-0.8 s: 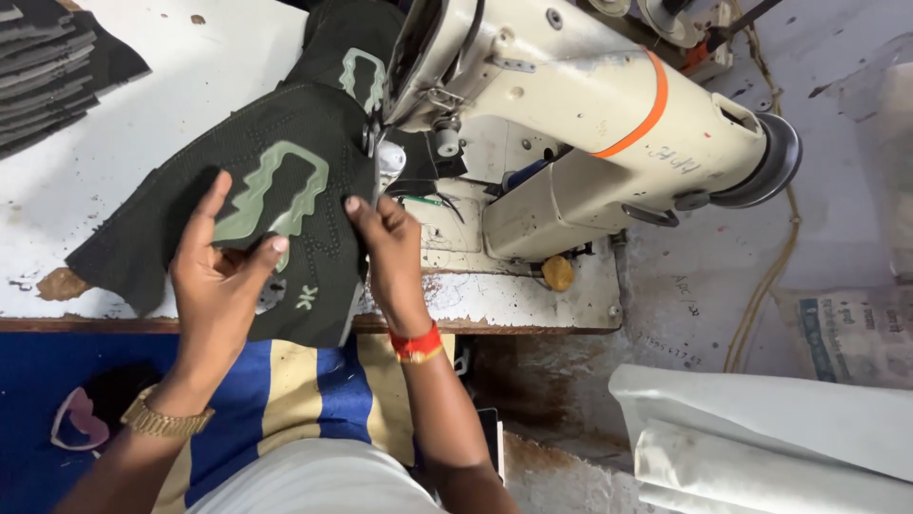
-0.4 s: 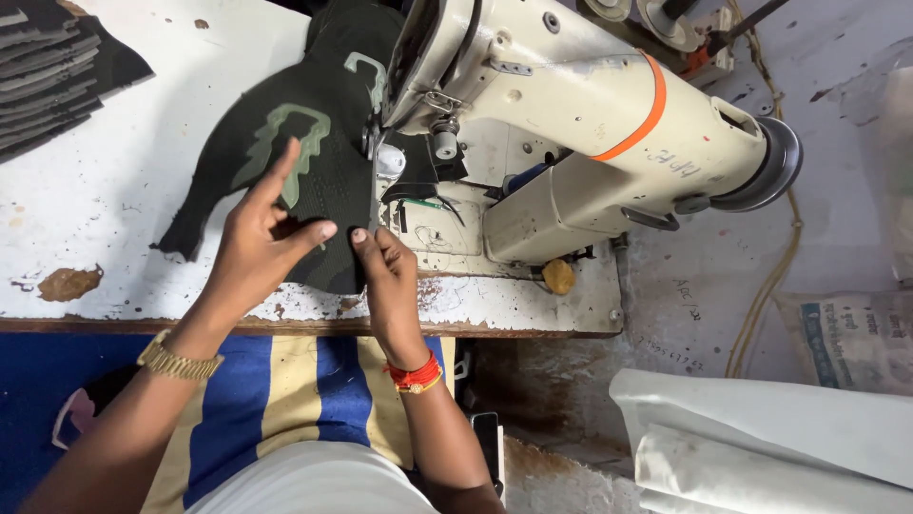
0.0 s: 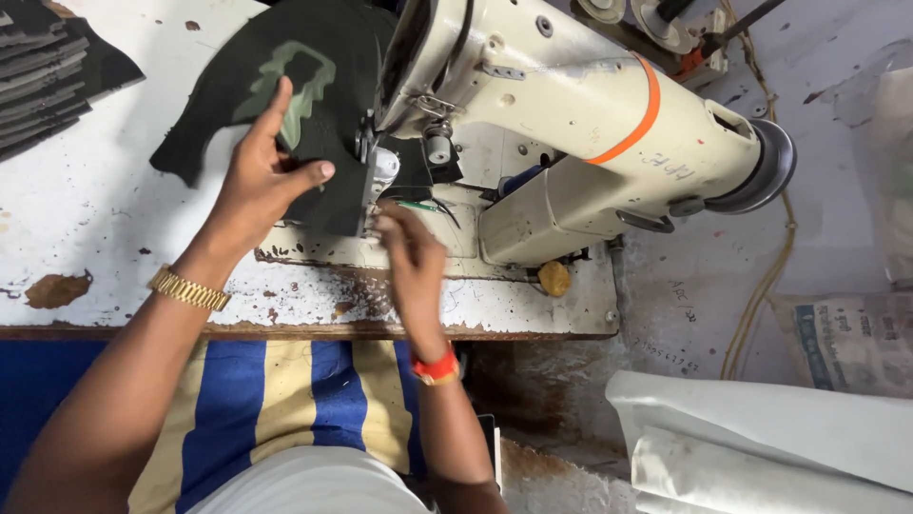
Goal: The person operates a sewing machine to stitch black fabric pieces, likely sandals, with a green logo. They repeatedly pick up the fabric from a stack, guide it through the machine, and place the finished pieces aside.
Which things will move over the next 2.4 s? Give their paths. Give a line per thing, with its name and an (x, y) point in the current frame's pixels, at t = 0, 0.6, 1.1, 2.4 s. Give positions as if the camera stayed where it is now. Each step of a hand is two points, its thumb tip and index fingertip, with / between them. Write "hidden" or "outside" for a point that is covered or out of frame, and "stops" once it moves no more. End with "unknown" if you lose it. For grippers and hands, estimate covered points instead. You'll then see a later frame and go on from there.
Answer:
black fabric shoe upper with green logo: (292, 107) (293, 51) (298, 30) (314, 84)
left hand: (331, 172)/(286, 82) (331, 105)/(285, 23) (341, 102)/(305, 14) unknown
right hand: (397, 223)/(396, 212) (600, 243)/(631, 211) (583, 247)/(624, 216) (309, 313)/(301, 287)

